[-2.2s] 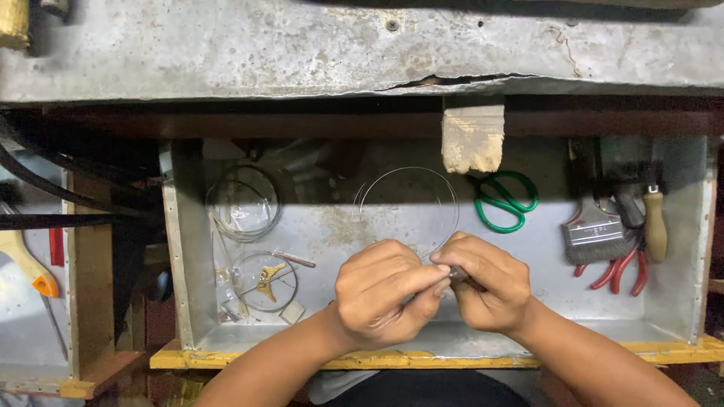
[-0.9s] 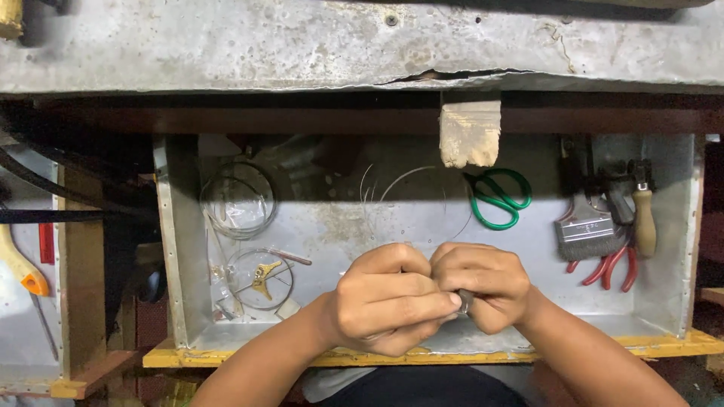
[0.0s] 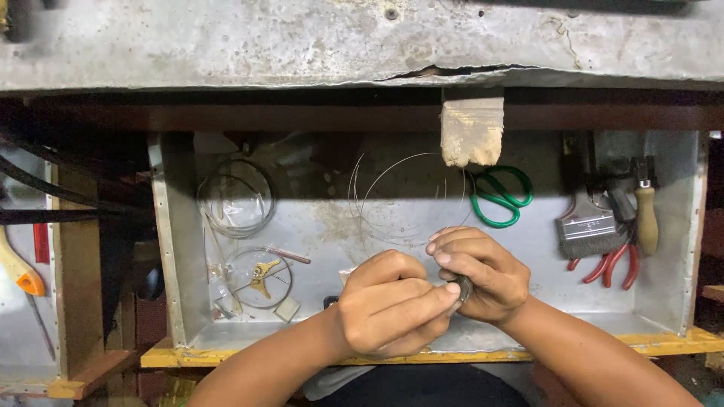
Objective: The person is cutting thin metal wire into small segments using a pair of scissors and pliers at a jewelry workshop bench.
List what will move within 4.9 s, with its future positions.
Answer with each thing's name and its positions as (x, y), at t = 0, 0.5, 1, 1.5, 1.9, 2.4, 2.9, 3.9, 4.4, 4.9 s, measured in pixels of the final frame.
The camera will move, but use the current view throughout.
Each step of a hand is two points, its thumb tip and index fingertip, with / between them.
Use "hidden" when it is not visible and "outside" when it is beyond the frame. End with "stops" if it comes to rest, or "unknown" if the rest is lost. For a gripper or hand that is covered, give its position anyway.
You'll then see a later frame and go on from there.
thin silver wire loops: (409, 201) (411, 206) (410, 216) (411, 202) (414, 202) (414, 202) (402, 214) (400, 198) stops
pliers with red and black handles: (464, 288) (466, 296) (462, 314) (464, 293) (462, 287) (460, 284) (460, 301) (456, 282) (455, 280) (453, 275)
left hand: (452, 296)/(452, 291) (455, 309)/(457, 299) (439, 322)/(458, 311) (453, 303)/(455, 292) (457, 298)/(456, 291) (454, 293)/(456, 285) (438, 301)/(453, 293) (450, 296)/(451, 287) (450, 290)/(448, 284) (446, 287)/(444, 279)
right hand: (441, 292)/(438, 260) (448, 296)/(441, 271) (454, 292)/(442, 306) (445, 290)/(440, 265) (449, 291)/(442, 260) (445, 298)/(440, 255) (448, 278)/(444, 296) (441, 289)/(434, 259) (439, 284)/(433, 259) (438, 275)/(432, 252)

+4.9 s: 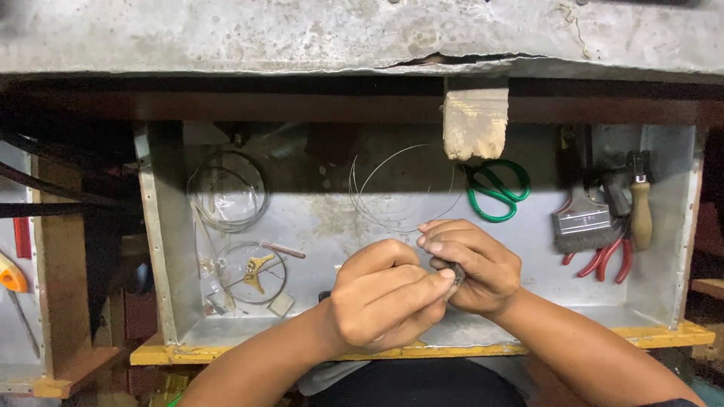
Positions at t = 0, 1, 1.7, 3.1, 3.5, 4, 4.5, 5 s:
thin silver wire loops: (405, 192) (398, 207) (395, 181) (405, 187) (403, 188) (405, 186) (411, 188) (403, 191)
green-handled scissors: (494, 188) (494, 188) (494, 188) (472, 257) (470, 254) (469, 253) (463, 259) (457, 261)
pliers with red and black handles: (456, 274) (458, 296) (511, 217) (539, 179) stops
left hand: (447, 285)/(445, 276) (437, 293)/(447, 291) (424, 246)/(424, 238) (429, 234)/(441, 233) (426, 234)/(441, 232) (429, 235)/(442, 234) (436, 241)/(440, 234) (436, 238)/(440, 247)
right hand: (436, 271)/(431, 248) (449, 269)/(445, 291) (489, 195)/(485, 201) (419, 264)/(447, 259) (421, 253)/(448, 260) (419, 251)/(450, 260) (422, 257)/(451, 266) (418, 258)/(448, 263)

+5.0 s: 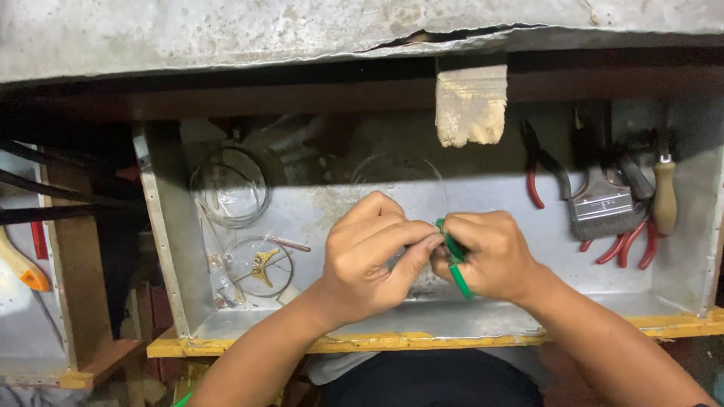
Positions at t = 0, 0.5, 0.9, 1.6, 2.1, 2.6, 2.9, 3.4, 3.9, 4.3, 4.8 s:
thin silver wire loops: (398, 183) (376, 193) (377, 199) (382, 193) (385, 187) (388, 187) (389, 187) (395, 193) (403, 201) (407, 192) (411, 191)
green-handled scissors: (455, 257) (471, 179) stops
pliers with red and black handles: (541, 165) (541, 165) (532, 167) (455, 251) (424, 253) (422, 251) (422, 252) (434, 273) (437, 321) (433, 303) (442, 291)
left hand: (434, 233)/(439, 242) (427, 243)/(419, 243) (405, 228)/(404, 229) (403, 249)/(411, 227) (422, 268)/(426, 244) (424, 261)/(425, 241) (423, 263)/(426, 241) (432, 275)/(439, 259) (434, 315)/(454, 299) (439, 301)/(447, 290) (452, 296)/(449, 286)
right hand: (423, 250)/(455, 254) (482, 186)/(504, 189) (557, 172)/(578, 184) (442, 262)/(455, 230) (441, 237)/(431, 226) (441, 235)/(432, 223) (441, 235)/(432, 224) (449, 252)/(439, 253) (458, 278)/(446, 294) (449, 277)/(437, 254) (449, 278)/(444, 251)

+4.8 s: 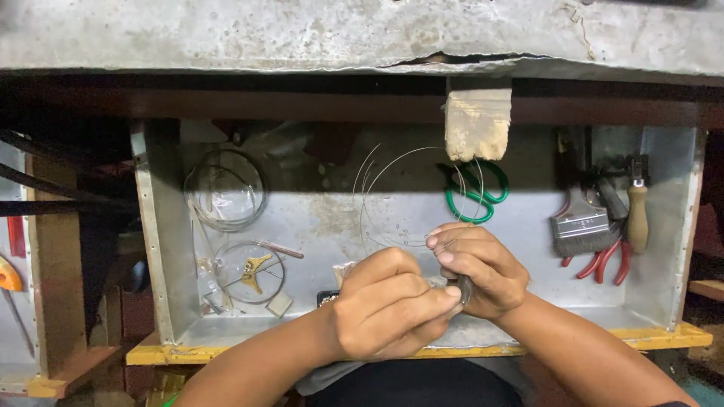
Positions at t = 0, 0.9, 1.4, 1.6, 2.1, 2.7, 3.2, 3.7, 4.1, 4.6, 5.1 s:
thin silver wire loops: (419, 199) (408, 206) (416, 204) (413, 198) (412, 201) (391, 208) (404, 205) (403, 190) (404, 190) (404, 191) (396, 197)
pliers with red and black handles: (464, 289) (464, 314) (459, 297) (460, 288) (461, 288) (461, 306) (459, 307) (455, 282) (454, 279) (452, 276) (455, 295)
left hand: (455, 301)/(453, 291) (442, 310)/(457, 304) (446, 309)/(452, 296) (452, 295)/(450, 287) (454, 297)/(453, 288) (437, 301)/(451, 297) (439, 304)/(452, 297) (448, 289)/(445, 285) (444, 286)/(443, 279) (445, 282)/(442, 279) (434, 291)/(445, 287)
right hand: (447, 286)/(442, 259) (452, 290)/(447, 304) (448, 293)/(431, 267) (445, 272)/(442, 255) (452, 284)/(441, 256) (452, 282)/(438, 290) (448, 285)/(437, 296) (442, 270)/(433, 252) (440, 269)/(432, 251) (437, 271)/(431, 252) (452, 268)/(435, 289)

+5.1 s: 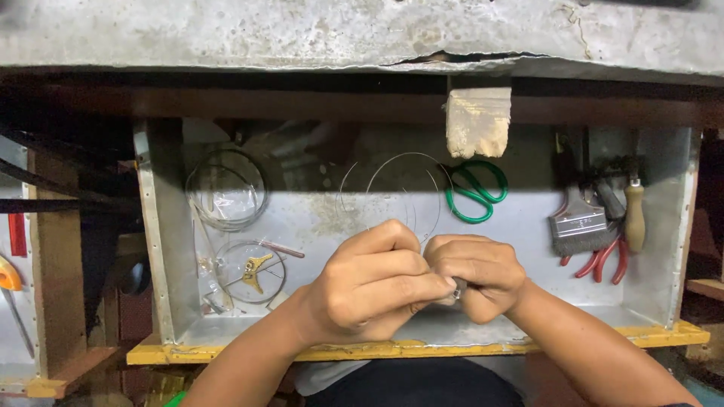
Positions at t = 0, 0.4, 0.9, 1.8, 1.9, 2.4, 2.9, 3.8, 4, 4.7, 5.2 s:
thin silver wire loops: (400, 194) (402, 193) (378, 175) (386, 183) (391, 183) (400, 183) (401, 182) (410, 192) (394, 190) (392, 206) (379, 196)
green-handled scissors: (475, 189) (475, 189) (475, 189) (452, 256) (450, 258) (449, 257) (448, 259) (451, 275) (466, 231) (481, 181) (481, 181)
pliers with red and black handles: (459, 289) (455, 289) (528, 163) (531, 174) (531, 174) (531, 174) (531, 174) (531, 174) (531, 174) (521, 175) (540, 178)
left hand: (438, 286)/(449, 283) (434, 288)/(447, 282) (412, 228)/(407, 225) (417, 227)/(419, 220) (422, 230)/(424, 227) (428, 234)/(431, 229) (429, 234)/(430, 231) (437, 235)/(443, 242) (433, 239)/(440, 245) (400, 225)/(402, 229) (407, 217)/(408, 213)
right hand: (454, 266)/(438, 286) (447, 268)/(434, 283) (529, 178)/(544, 188) (412, 260)/(438, 254) (412, 261)/(436, 249) (421, 247)/(439, 253) (419, 249)/(438, 256) (420, 249)/(439, 263) (440, 224)/(453, 224) (538, 187)/(552, 196) (559, 175)/(557, 172)

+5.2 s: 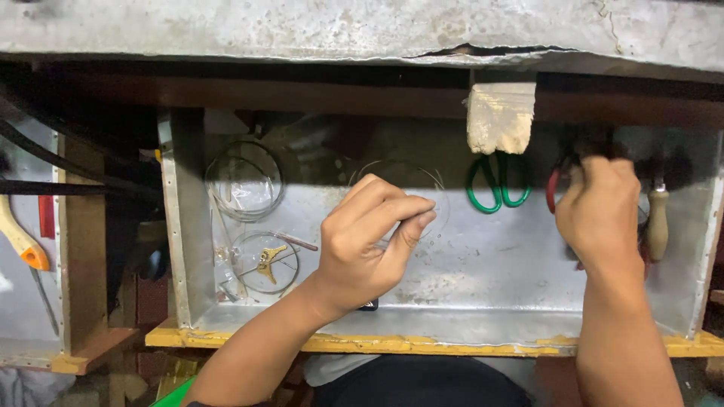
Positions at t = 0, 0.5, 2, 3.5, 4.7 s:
thin silver wire loops: (400, 190) (421, 186) (427, 195) (442, 190) (425, 202)
pliers with red and black handles: (562, 179) (484, 241) (477, 248) (491, 277) (488, 297)
left hand: (428, 212)/(429, 209) (444, 250)/(447, 232) (457, 264)/(457, 249) (476, 296)/(478, 278) (467, 308)/(480, 292)
right hand: (582, 177)/(580, 173) (470, 257)/(457, 222) (458, 245)/(451, 229) (465, 270)/(462, 249) (471, 283)/(456, 286)

